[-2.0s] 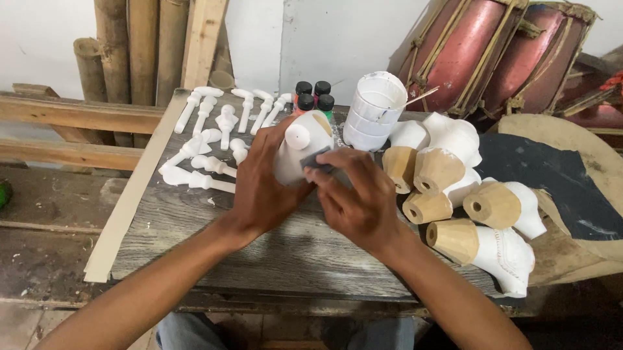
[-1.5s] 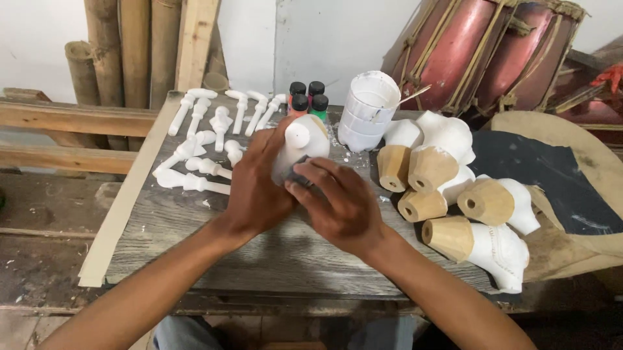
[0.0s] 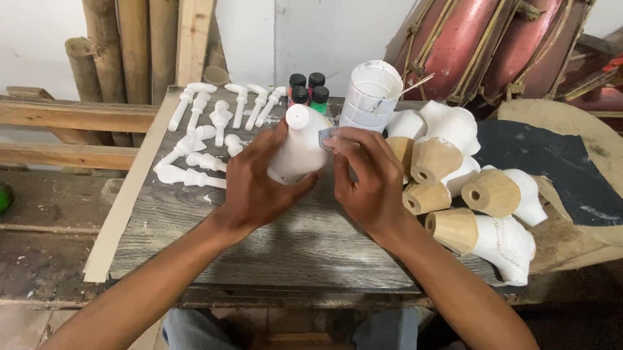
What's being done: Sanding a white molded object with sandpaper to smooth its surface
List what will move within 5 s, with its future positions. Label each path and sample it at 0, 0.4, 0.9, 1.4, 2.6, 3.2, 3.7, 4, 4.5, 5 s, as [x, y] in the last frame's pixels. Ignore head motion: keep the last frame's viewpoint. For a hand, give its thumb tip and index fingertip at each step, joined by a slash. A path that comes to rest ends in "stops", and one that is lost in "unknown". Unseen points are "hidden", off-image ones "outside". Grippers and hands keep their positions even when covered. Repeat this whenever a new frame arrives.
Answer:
small grey piece of sandpaper: [327, 138] [319, 141] [324, 138] [322, 140] [323, 142] [326, 137] [320, 142] [323, 139] [316, 147] [309, 154]
left hand: [313, 172]/[290, 121] [315, 172]/[289, 121] [315, 174]/[292, 125] [317, 174]/[289, 126] [316, 172]/[285, 122] [318, 182]/[295, 125] [320, 179]/[297, 126] [318, 184]/[298, 129] [319, 183]/[298, 126] [313, 179]/[294, 135]
right hand: [339, 141]/[324, 145] [324, 152]/[312, 156] [329, 145]/[317, 149] [326, 150]/[314, 153] [333, 149]/[321, 149] [332, 149]/[320, 151] [328, 155]/[316, 158] [335, 149]/[321, 152] [321, 162]/[307, 164] [316, 172]/[305, 172]

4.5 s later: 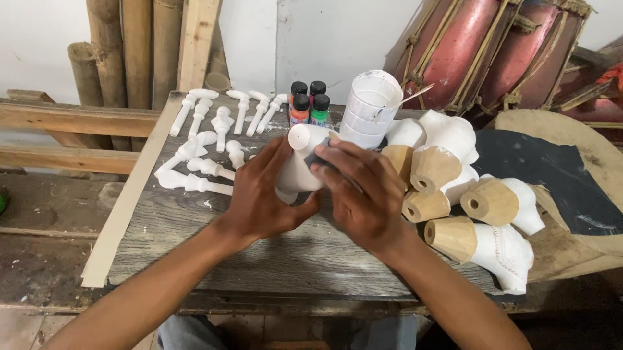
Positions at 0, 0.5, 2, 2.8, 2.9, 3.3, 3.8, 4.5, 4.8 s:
white-painted wooden puppet torso: [302, 161] [302, 156] [305, 169] [295, 152] [298, 155] [311, 170] [303, 161] [304, 152] [307, 150]
small grey piece of sandpaper: [318, 155] [311, 161] [316, 168] [312, 162] [315, 163] [338, 160] [336, 153] [339, 156] [341, 150]
left hand: [320, 190]/[300, 133] [314, 186]/[296, 142] [325, 198]/[311, 153] [310, 179]/[286, 147] [314, 183]/[289, 156] [328, 201]/[306, 145] [322, 187]/[283, 126] [331, 186]/[279, 139] [316, 173]/[286, 144]
right hand: [323, 169]/[309, 171] [318, 179]/[307, 179] [312, 194]/[317, 178] [318, 174]/[313, 173] [320, 172]/[314, 172] [352, 163]/[338, 165] [336, 157]/[342, 149] [334, 156]/[339, 136] [336, 151]/[339, 131]

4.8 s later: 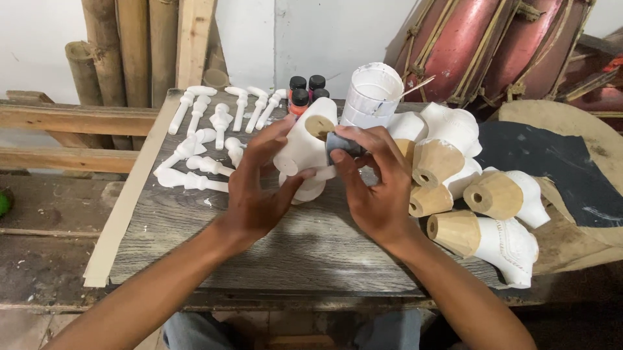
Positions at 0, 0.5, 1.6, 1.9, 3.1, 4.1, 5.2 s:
white-painted wooden puppet torso: [307, 147] [313, 146] [320, 147] [320, 147] [317, 147] [321, 146] [323, 146]
small grey piece of sandpaper: [342, 147] [341, 154] [353, 159] [341, 172] [342, 171] [330, 178] [337, 177]
left hand: [317, 170]/[285, 141] [323, 169]/[290, 144] [319, 171]/[319, 155] [317, 170]/[314, 152] [317, 168]/[316, 151] [313, 166]/[315, 149] [317, 168]/[320, 152]
right hand: [337, 147]/[340, 127] [333, 151]/[340, 137] [345, 150]/[342, 145] [333, 161]/[330, 159] [332, 162]/[329, 157] [323, 168]/[322, 164] [329, 166]/[331, 165]

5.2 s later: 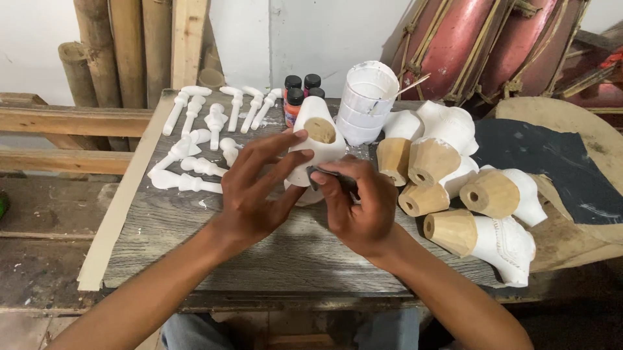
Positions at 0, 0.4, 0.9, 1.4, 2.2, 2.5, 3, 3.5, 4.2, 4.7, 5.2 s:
small grey piece of sandpaper: [329, 178] [313, 181] [319, 181] [329, 185] [317, 184] [311, 188] [321, 191] [314, 195] [313, 193] [319, 188] [362, 162]
left hand: [310, 169]/[312, 153] [306, 168]/[306, 152] [310, 171]/[312, 155] [318, 184]/[321, 171] [314, 175]/[318, 162] [312, 175]/[313, 158] [313, 178]/[318, 165] [314, 182]/[318, 165] [312, 180]/[312, 161] [309, 173]/[312, 159] [313, 177]/[312, 160]
right hand: [321, 167]/[323, 166] [307, 177]/[312, 178] [315, 178]/[319, 178] [322, 180]/[331, 183] [323, 185]/[323, 176] [315, 184]/[314, 189] [316, 188]/[322, 188] [318, 197]/[316, 197] [323, 196]/[309, 189] [323, 189]/[319, 193] [349, 149]/[361, 158]

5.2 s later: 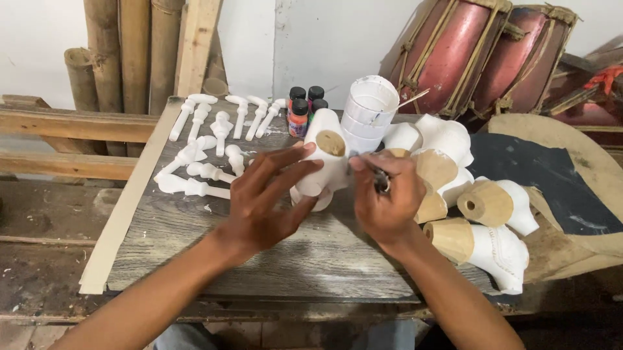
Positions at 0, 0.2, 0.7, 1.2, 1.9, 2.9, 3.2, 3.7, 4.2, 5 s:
white-painted wooden puppet torso: [320, 158] [321, 159] [320, 161] [306, 154] [308, 153] [298, 159] [298, 163] stops
small grey piece of sandpaper: [366, 168] [358, 170] [348, 168] [347, 156] [352, 152] [348, 154] [362, 151] [356, 149] [344, 141] [328, 157]
left hand: [320, 182]/[320, 166] [317, 181]/[311, 157] [289, 172]/[306, 157] [306, 164]/[284, 142] [330, 191]/[283, 135] [328, 174]/[295, 153] [324, 170]/[300, 148] [328, 199]/[290, 158] [324, 199]/[281, 168] [325, 196]/[279, 157]
right hand: [353, 156]/[364, 164] [351, 159]/[363, 160] [338, 155]/[345, 157] [338, 149]/[346, 150] [346, 143]/[352, 144] [348, 148]/[347, 149] [357, 145]/[354, 150] [361, 145]/[357, 157] [360, 148]/[343, 155] [348, 169]/[332, 171]

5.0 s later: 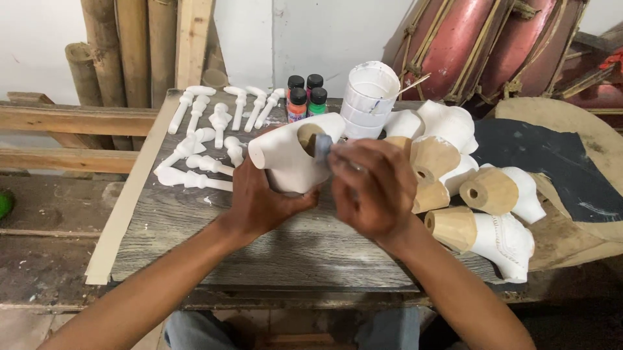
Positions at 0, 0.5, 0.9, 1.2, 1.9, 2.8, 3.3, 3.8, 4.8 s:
white-painted wooden puppet torso: [295, 155] [309, 162] [314, 165] [313, 162] [319, 168] [312, 161] [311, 160] [314, 162] [316, 161]
small grey piece of sandpaper: [323, 147] [341, 136] [332, 146] [309, 175] [339, 133] [307, 173] [310, 171] [335, 141] [334, 124]
left hand: [323, 187]/[276, 148] [321, 189]/[295, 140] [321, 189]/[306, 141] [317, 180]/[310, 146] [315, 184]/[310, 145] [322, 181]/[311, 141] stops
right hand: [344, 159]/[327, 161] [350, 145]/[336, 140] [348, 162]/[325, 159] [320, 187]/[306, 190] [354, 144]/[336, 138] [330, 189]/[305, 189] [323, 190]/[300, 187] [354, 152]/[333, 148] [356, 133]/[339, 133]

